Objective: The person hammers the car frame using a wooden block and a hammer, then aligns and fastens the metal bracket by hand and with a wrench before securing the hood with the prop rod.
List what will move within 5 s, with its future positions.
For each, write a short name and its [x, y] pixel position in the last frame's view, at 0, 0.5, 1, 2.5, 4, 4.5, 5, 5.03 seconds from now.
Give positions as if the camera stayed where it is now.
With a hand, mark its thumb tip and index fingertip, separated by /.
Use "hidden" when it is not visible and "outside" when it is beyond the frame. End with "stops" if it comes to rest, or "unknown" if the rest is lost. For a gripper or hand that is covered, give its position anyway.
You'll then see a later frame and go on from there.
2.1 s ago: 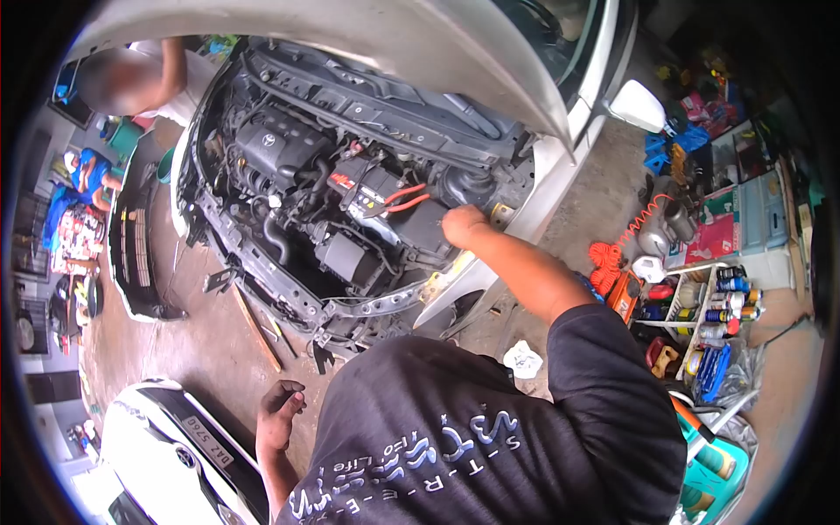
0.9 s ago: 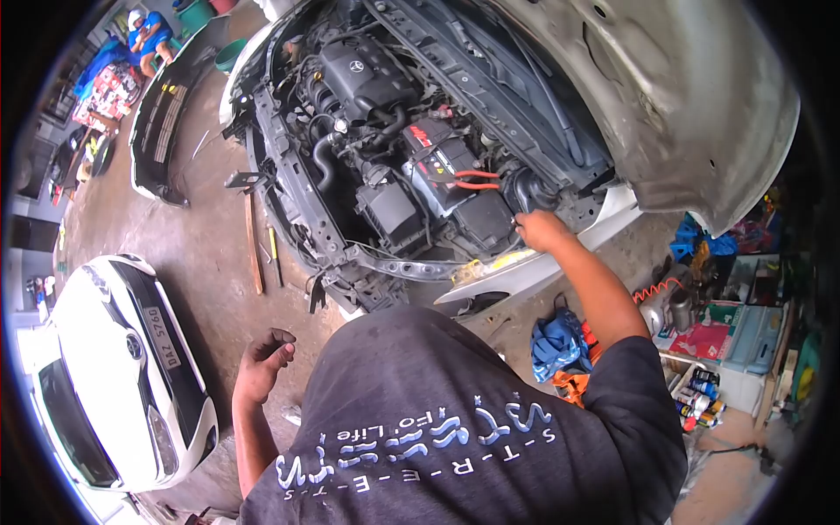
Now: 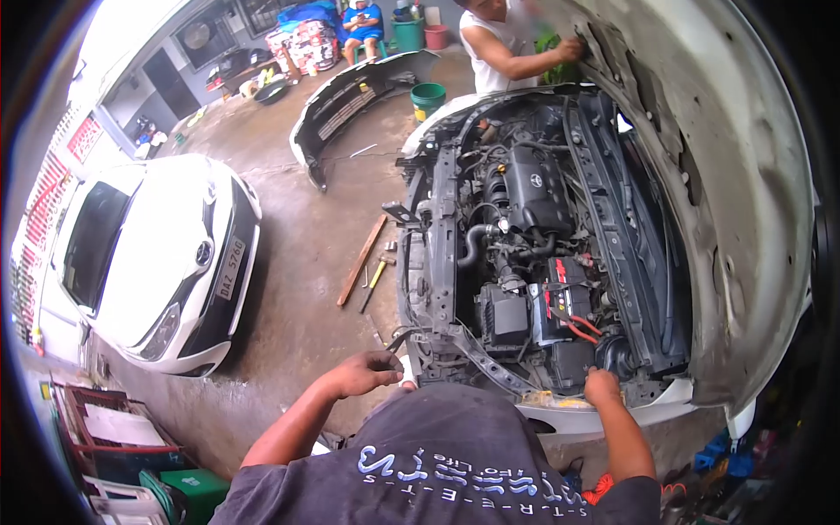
left hand: [402, 377]/[402, 375] [379, 374]/[381, 372] [383, 383]/[382, 380] [401, 379]/[401, 377] [421, 385]/[419, 381] [415, 387]/[414, 383] stops
right hand: [590, 378]/[594, 376] [608, 370]/[611, 372] [603, 371]/[609, 370] [586, 386]/[587, 385] [563, 390]/[568, 389] [559, 396]/[563, 396] [565, 404]/[574, 396] [565, 404]/[574, 396]

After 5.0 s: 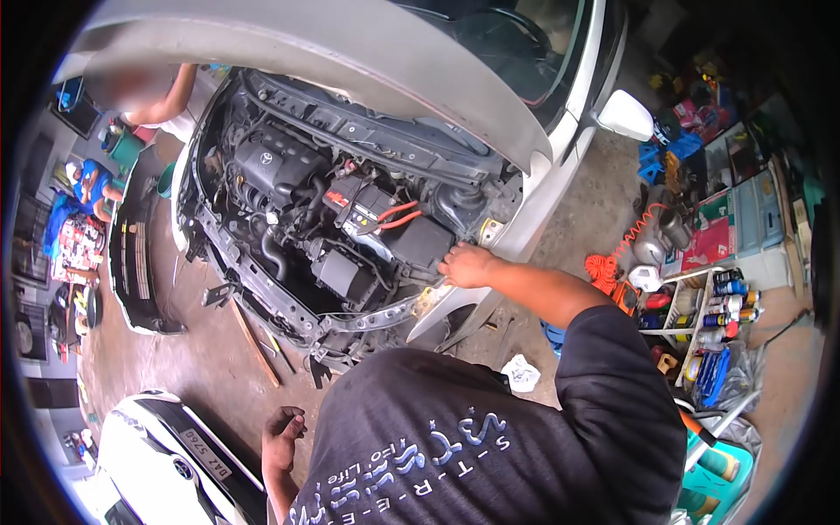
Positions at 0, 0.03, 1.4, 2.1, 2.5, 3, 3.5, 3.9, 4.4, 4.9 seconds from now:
right hand: [448, 284]/[448, 269] [447, 284]/[448, 270] [430, 252]/[437, 248] [444, 273]/[441, 265] [444, 277]/[441, 270] [448, 276]/[444, 268] [426, 245]/[437, 242] [441, 200]/[448, 204] [429, 262]/[436, 260] [440, 274]/[443, 269]

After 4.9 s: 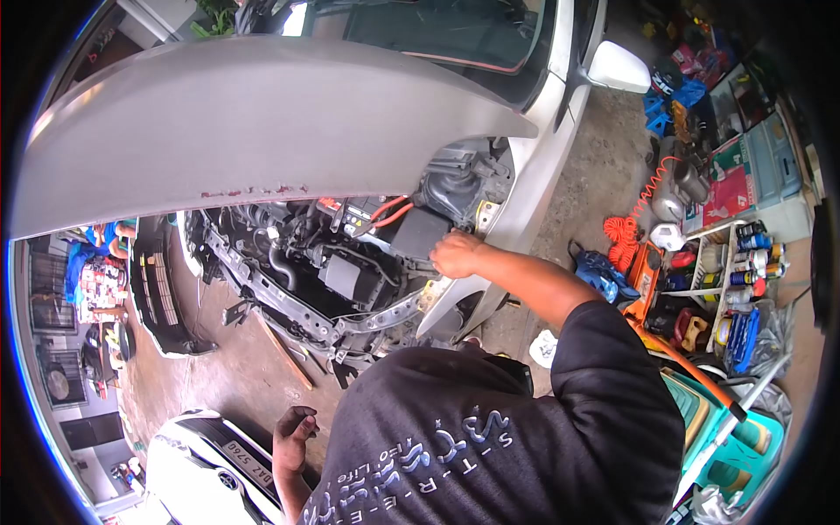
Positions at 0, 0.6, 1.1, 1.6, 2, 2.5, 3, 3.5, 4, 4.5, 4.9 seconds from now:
left hand: [313, 418]/[314, 414] [316, 417]/[317, 414] [318, 413]/[319, 409] [312, 457]/[313, 454] [329, 470]/[335, 470] [402, 489]/[399, 490] [346, 493]/[345, 493] [277, 491]/[279, 492] [259, 437]/[261, 436] [292, 369]/[283, 370] [275, 380]/[281, 380]
right hand: [439, 266]/[442, 259] [447, 270]/[444, 260] [421, 244]/[429, 234] [422, 203]/[436, 206] [404, 152]/[402, 156] [425, 157]/[418, 152] [377, 310]/[372, 299] [303, 417]/[303, 408] [297, 398]/[303, 391] [307, 366]/[315, 357] [298, 359]/[302, 356]

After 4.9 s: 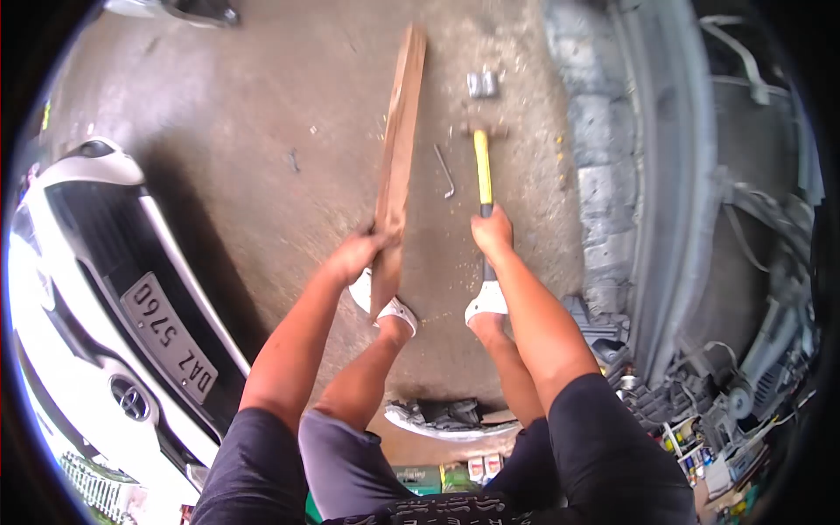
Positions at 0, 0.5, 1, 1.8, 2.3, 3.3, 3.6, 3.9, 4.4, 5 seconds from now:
long wooden block: [398, 164] outside outside hidden [748, 488] outside hidden hidden hidden hidden
yellow-handled hammer: [484, 194] outside outside [639, 517] [725, 507] hidden [781, 426] hidden [779, 425] hidden
right hand: [476, 217]/[486, 215] outside outside [629, 522]/[630, 517] [719, 513]/[722, 504] unknown

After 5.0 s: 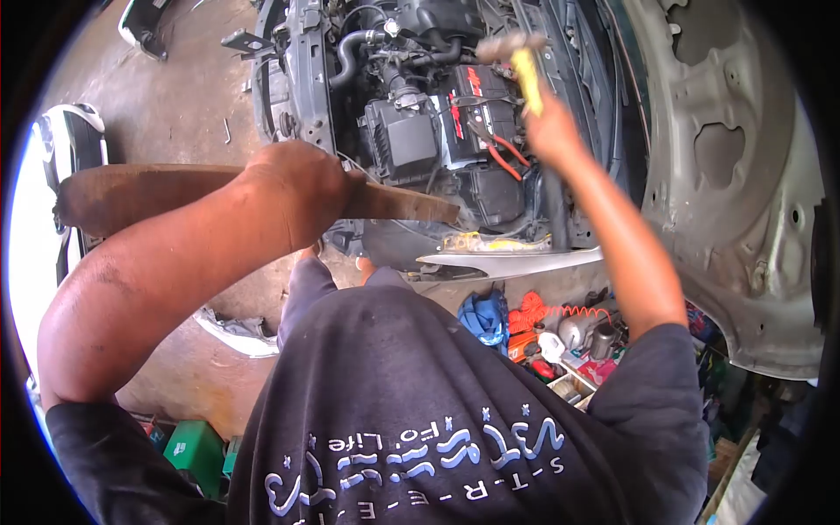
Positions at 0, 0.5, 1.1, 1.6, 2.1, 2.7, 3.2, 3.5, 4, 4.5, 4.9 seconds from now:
long wooden block: [276, 196] [294, 207] [270, 200] [251, 183] [216, 166] [181, 172] [201, 187] [150, 196] [167, 226] [211, 330] [221, 358]
yellow-handled hammer: [538, 112] [607, 37] [522, 186] [609, 17] [584, 35] [496, 75] [439, 198] [486, 143] [470, 192] [407, 192] [390, 223]
left hand: [317, 210]/[341, 186] [335, 218]/[357, 195] [286, 217]/[315, 191] [279, 192]/[305, 176] [229, 180]/[257, 168] [202, 186]/[235, 169] [218, 194]/[253, 173] [113, 213]/[153, 174] [128, 245]/[170, 199] [192, 352]/[207, 315] [207, 384]/[215, 351]
right hand: [525, 109]/[540, 84] [589, 30]/[594, 14] [503, 183]/[498, 160] [589, 6]/[593, 14] [566, 8]/[560, 17] [480, 71]/[486, 77] [443, 183]/[445, 181] [469, 139]/[470, 137] [457, 190]/[460, 196] [411, 205]/[395, 164] [393, 230]/[381, 196]

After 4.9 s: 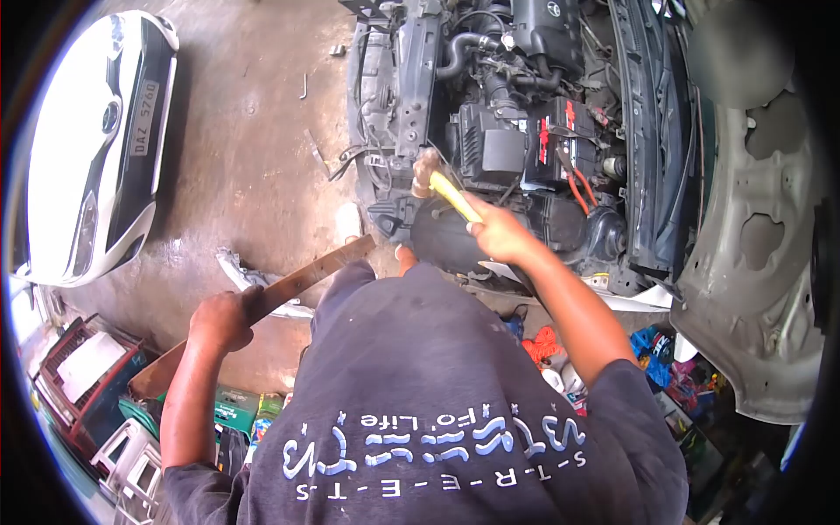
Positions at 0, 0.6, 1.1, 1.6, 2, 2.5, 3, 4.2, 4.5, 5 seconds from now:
long wooden block: [262, 302] [246, 280] [248, 284] [254, 284] [351, 233] [400, 191] [378, 168] [432, 159] [443, 181] [447, 204]
yellow-handled hammer: [475, 220] [456, 245] [470, 209] [518, 205] [614, 264] [721, 184] [575, 237] [651, 210] [664, 249] [627, 308]
left hand: [238, 325]/[257, 293] [217, 299]/[239, 268] [219, 301]/[243, 270] [216, 309]/[242, 274] [299, 248]/[351, 208] [400, 199]/[431, 188] [392, 189]/[413, 183] [428, 172]/[462, 172] [435, 192]/[467, 186] [421, 211]/[466, 194]
right hand: [477, 227]/[472, 193] [454, 251]/[456, 220] [470, 225]/[478, 192] [501, 213]/[514, 186] [605, 261]/[608, 244] [730, 159]/[732, 131] [565, 237]/[556, 220] [641, 198]/[642, 165] [655, 243]/[662, 207] [621, 305]/[645, 279]

